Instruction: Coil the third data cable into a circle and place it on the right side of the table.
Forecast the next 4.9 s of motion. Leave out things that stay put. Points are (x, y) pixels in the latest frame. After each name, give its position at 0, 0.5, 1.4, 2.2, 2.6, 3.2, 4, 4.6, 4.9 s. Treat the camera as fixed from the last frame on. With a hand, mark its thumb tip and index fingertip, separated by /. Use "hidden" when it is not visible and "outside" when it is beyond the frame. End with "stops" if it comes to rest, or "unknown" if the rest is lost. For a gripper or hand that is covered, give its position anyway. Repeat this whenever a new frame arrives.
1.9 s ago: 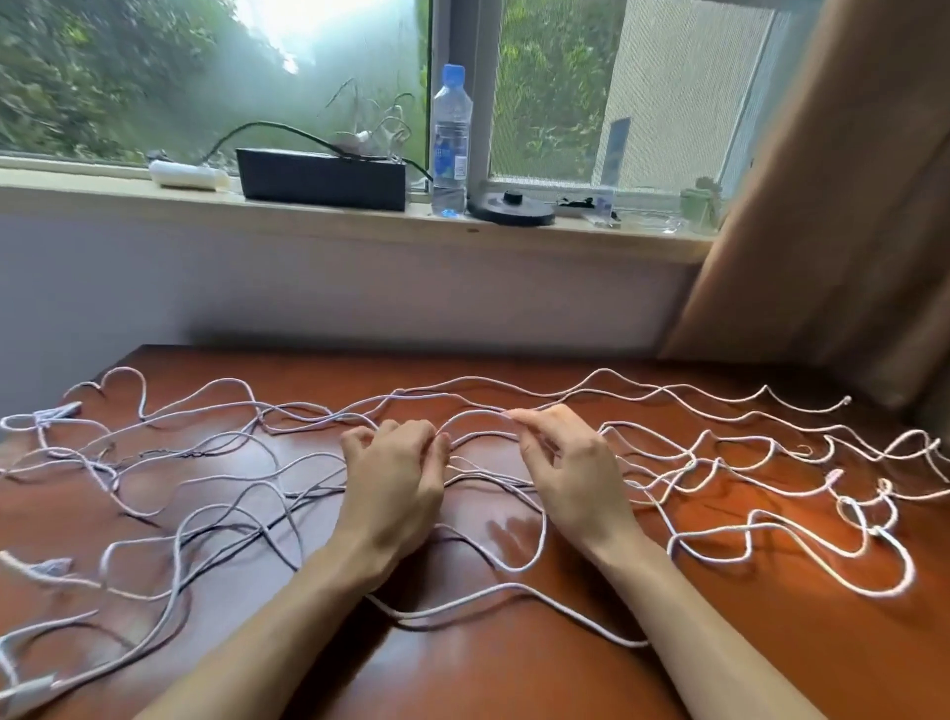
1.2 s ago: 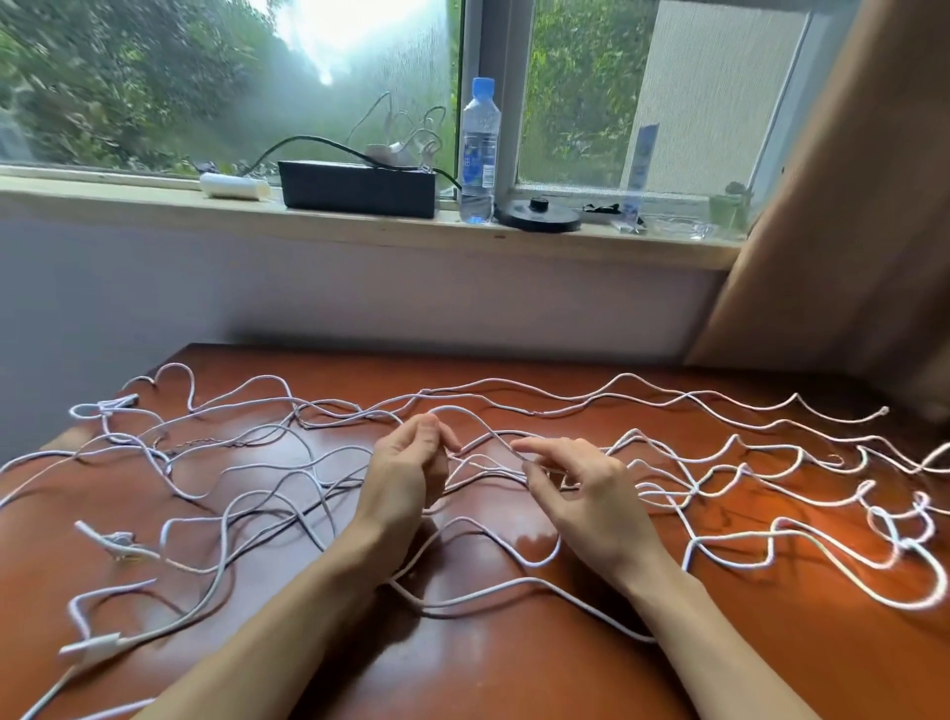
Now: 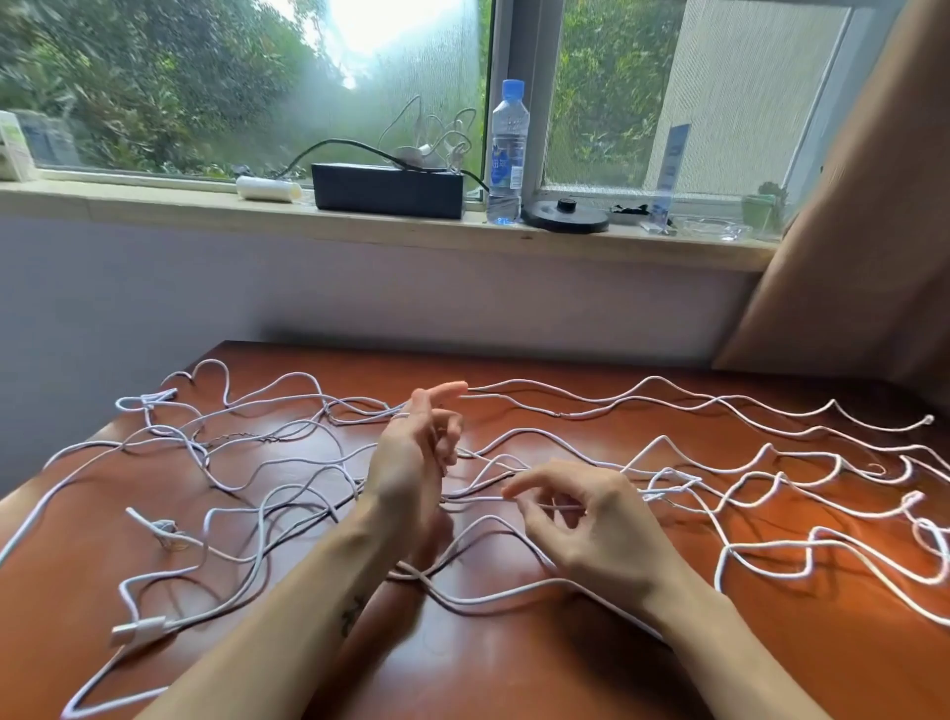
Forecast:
white data cable: (472, 478) (507, 465) (514, 433) (479, 463) (473, 497) (481, 459) (500, 447) (505, 442) (486, 410)
left hand: (421, 389)/(463, 388) (508, 463)/(517, 454) (499, 446)/(478, 523) (408, 393)/(449, 425) (429, 394)/(453, 381) (463, 393)/(459, 340) (517, 454)/(521, 396) (508, 450)/(466, 493) (485, 429)/(499, 509)
right hand: (523, 504)/(505, 498) (534, 483)/(568, 487) (583, 437)/(573, 426) (528, 497)/(528, 493) (514, 512)/(499, 497) (535, 470)/(558, 443) (575, 436)/(598, 430) (592, 425)/(608, 405) (565, 447)/(572, 447)

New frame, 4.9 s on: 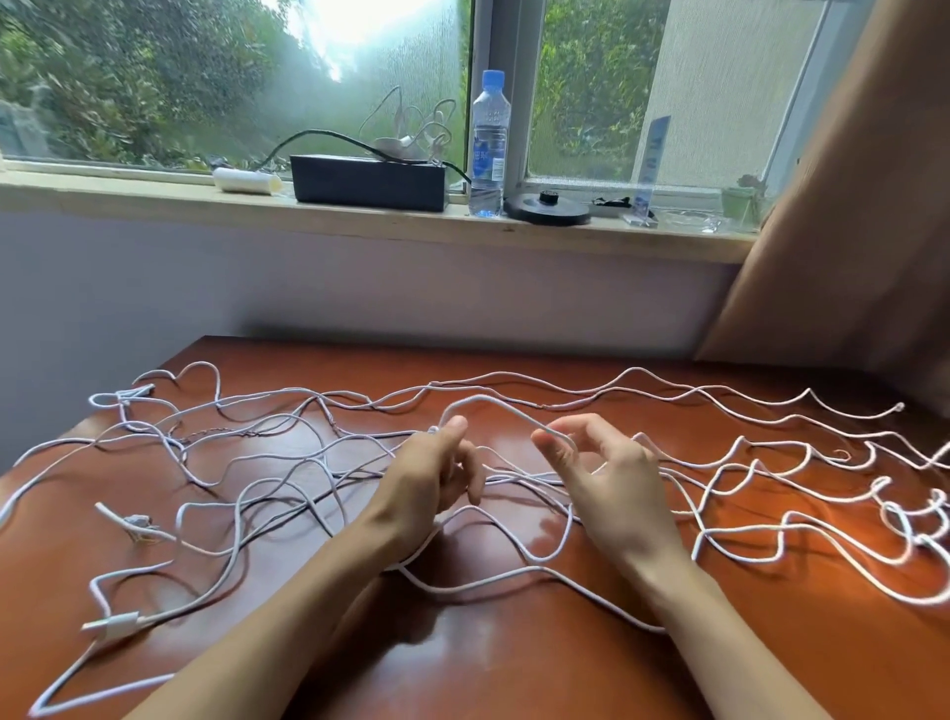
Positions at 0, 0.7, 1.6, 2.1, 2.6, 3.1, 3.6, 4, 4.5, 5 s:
white data cable: (463, 401) (424, 392) (389, 409) (421, 421) (417, 414) (427, 431) (447, 450) (406, 432) (389, 410) (395, 406)
left hand: (463, 419)/(477, 498) (398, 398)/(392, 434) (420, 391)/(443, 413) (470, 429)/(483, 410) (459, 423)/(436, 450) (470, 430)/(433, 473) (458, 414)/(476, 509) (414, 397)/(434, 445) (381, 382)/(426, 371) (431, 386)/(462, 387)
right hand: (541, 436)/(549, 437) (553, 431)/(559, 427) (506, 472)/(494, 457) (547, 428)/(547, 396) (517, 449)/(519, 443) (549, 436)/(526, 434) (535, 435)/(539, 447) (529, 453)/(531, 454) (499, 481)/(481, 471) (519, 466)/(520, 446)

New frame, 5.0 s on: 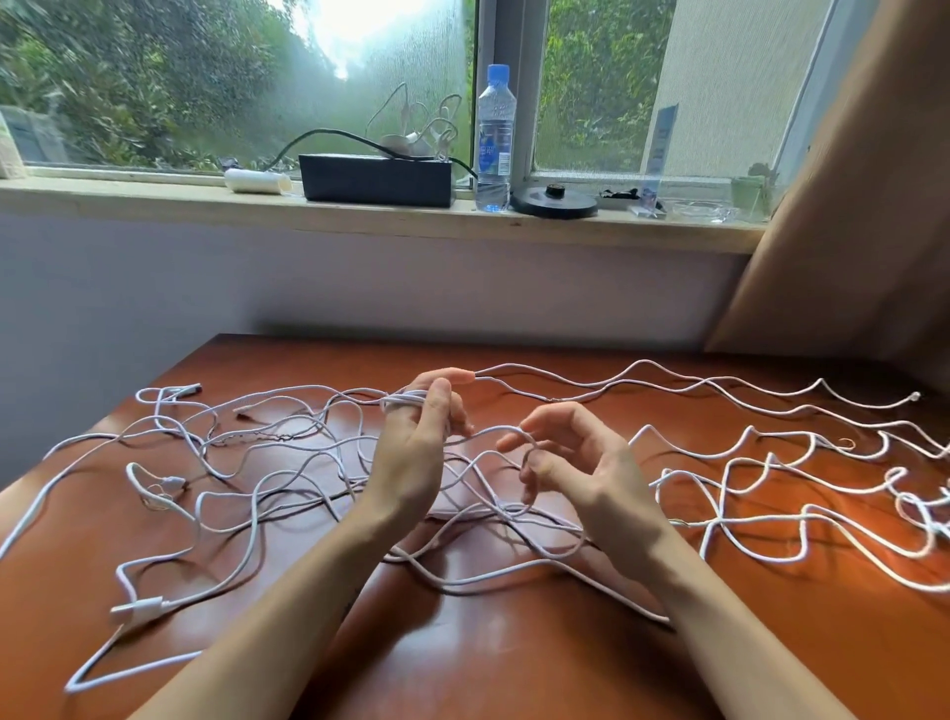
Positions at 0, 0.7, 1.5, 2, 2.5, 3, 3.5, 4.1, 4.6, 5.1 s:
white data cable: (405, 398) (422, 409) (446, 415) (456, 427) (448, 433) (410, 417) (391, 401) (403, 402) (427, 413) (444, 415)
left hand: (440, 378)/(471, 379) (471, 413)/(481, 427) (496, 429)/(445, 466) (482, 421)/(460, 485) (465, 400)/(455, 475) (418, 387)/(426, 439) (388, 378)/(413, 395) (440, 393)/(460, 408) (463, 419)/(473, 434) (488, 449)/(465, 465)
right hand: (527, 455)/(528, 436) (528, 441)/(542, 425) (539, 425)/(563, 428) (540, 423)/(557, 419) (580, 404)/(575, 399) (549, 432)/(560, 440) (521, 472)/(503, 468) (529, 456)/(512, 427) (531, 447)/(517, 412) (574, 410)/(593, 375)

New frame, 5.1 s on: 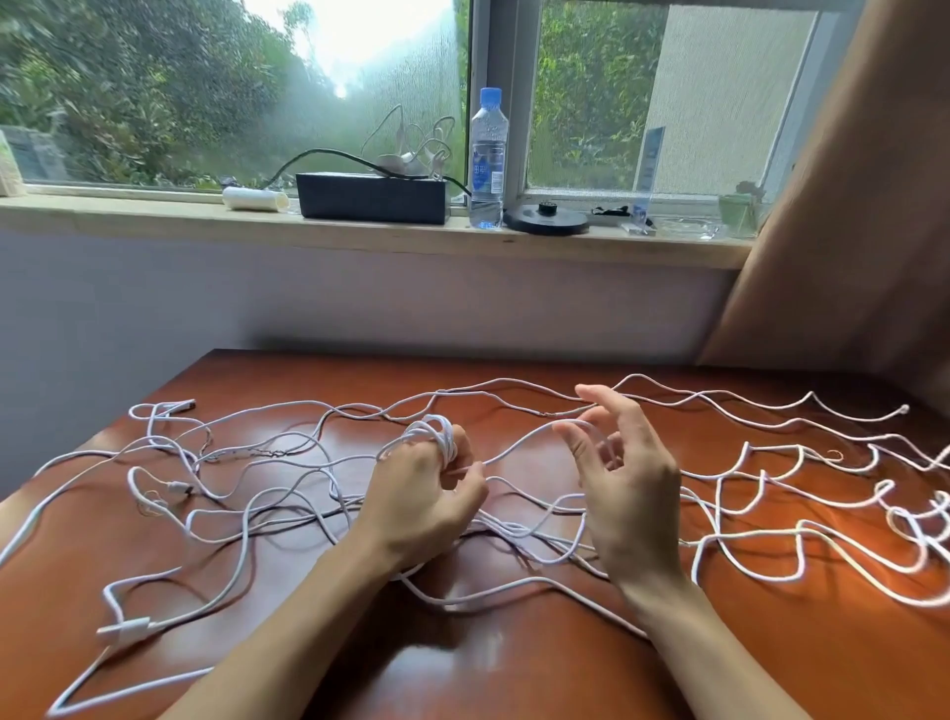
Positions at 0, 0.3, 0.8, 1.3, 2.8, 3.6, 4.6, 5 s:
white data cable: (435, 432) (442, 440) (441, 445) (420, 436) (412, 427) (452, 462) (474, 492) (474, 489)
left hand: (479, 466)/(456, 482) (490, 458)/(440, 489) (470, 442)/(440, 488) (432, 411)/(416, 467) (455, 407)/(454, 368) (415, 406)/(510, 491) (430, 404)/(500, 536) (420, 399)/(490, 491)
right hand: (564, 426)/(582, 391) (552, 429)/(577, 415) (564, 429)/(553, 416) (579, 414)/(586, 413) (503, 477)/(504, 439) (520, 458)/(517, 435) (500, 476)/(491, 478) (500, 468)/(503, 477)

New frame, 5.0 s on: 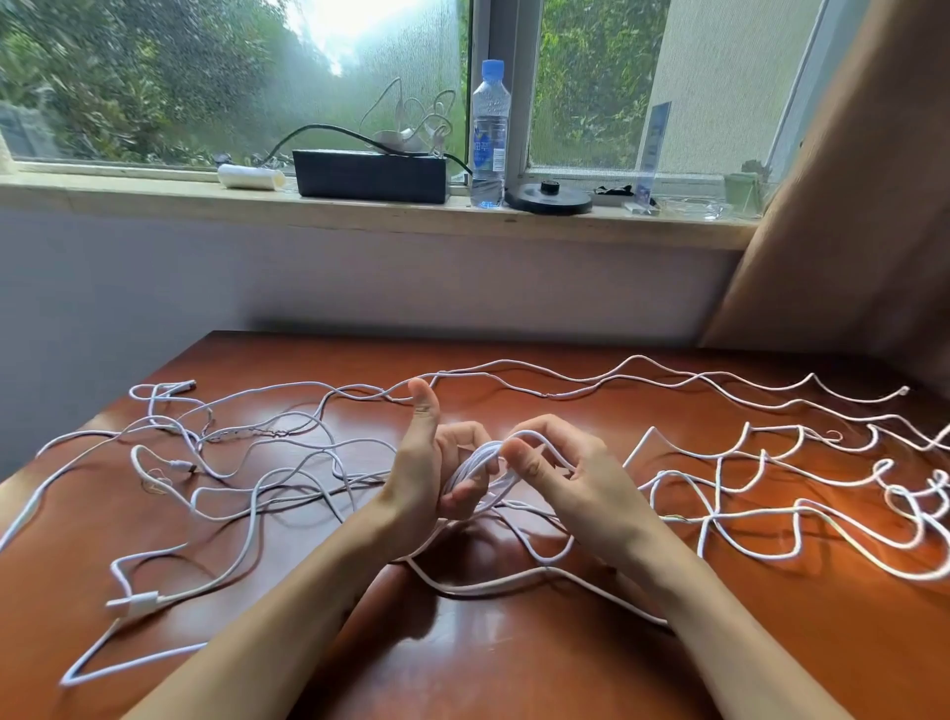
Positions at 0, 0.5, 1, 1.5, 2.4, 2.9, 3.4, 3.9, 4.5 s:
white data cable: (478, 466) (495, 464) (520, 448) (526, 435) (523, 450) (523, 458) (512, 425) (482, 406) (476, 419)
left hand: (423, 377)/(494, 469) (492, 407)/(505, 439) (521, 449)/(523, 442) (513, 435)/(513, 429) (491, 441)/(503, 432) (485, 444)/(503, 434) (483, 417)/(491, 425) (461, 398)/(464, 418) (462, 410)/(454, 429)
right hand: (504, 446)/(507, 454) (517, 428)/(517, 432) (541, 412)/(540, 414) (560, 398)/(555, 402) (567, 401)/(570, 399) (563, 413)/(581, 416) (542, 433)/(539, 453) (507, 467)/(498, 474) (498, 480)/(491, 484)

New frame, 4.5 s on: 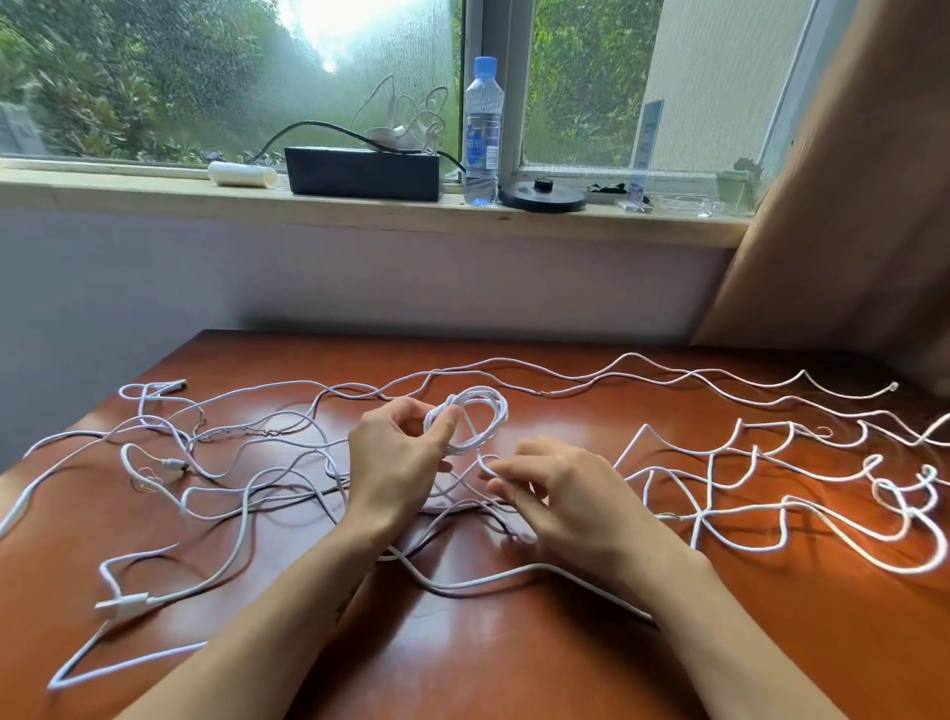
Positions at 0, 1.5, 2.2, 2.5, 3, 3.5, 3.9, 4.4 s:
white data cable: (469, 417) (549, 478) (565, 484) (512, 410) (473, 405) (493, 450) (528, 467) (542, 490)
left hand: (455, 407)/(447, 427) (512, 454)/(527, 452) (514, 465)/(546, 469) (484, 419)/(506, 424) (440, 407)/(456, 425) (473, 444)/(481, 455) (500, 454)/(509, 460) (519, 466)/(527, 474)
right hand: (491, 478)/(485, 482) (565, 408)/(559, 413) (584, 412)/(578, 417) (565, 425)/(556, 434) (504, 468)/(502, 474) (511, 456)/(503, 459) (536, 429)/(525, 429) (544, 435)/(533, 443)

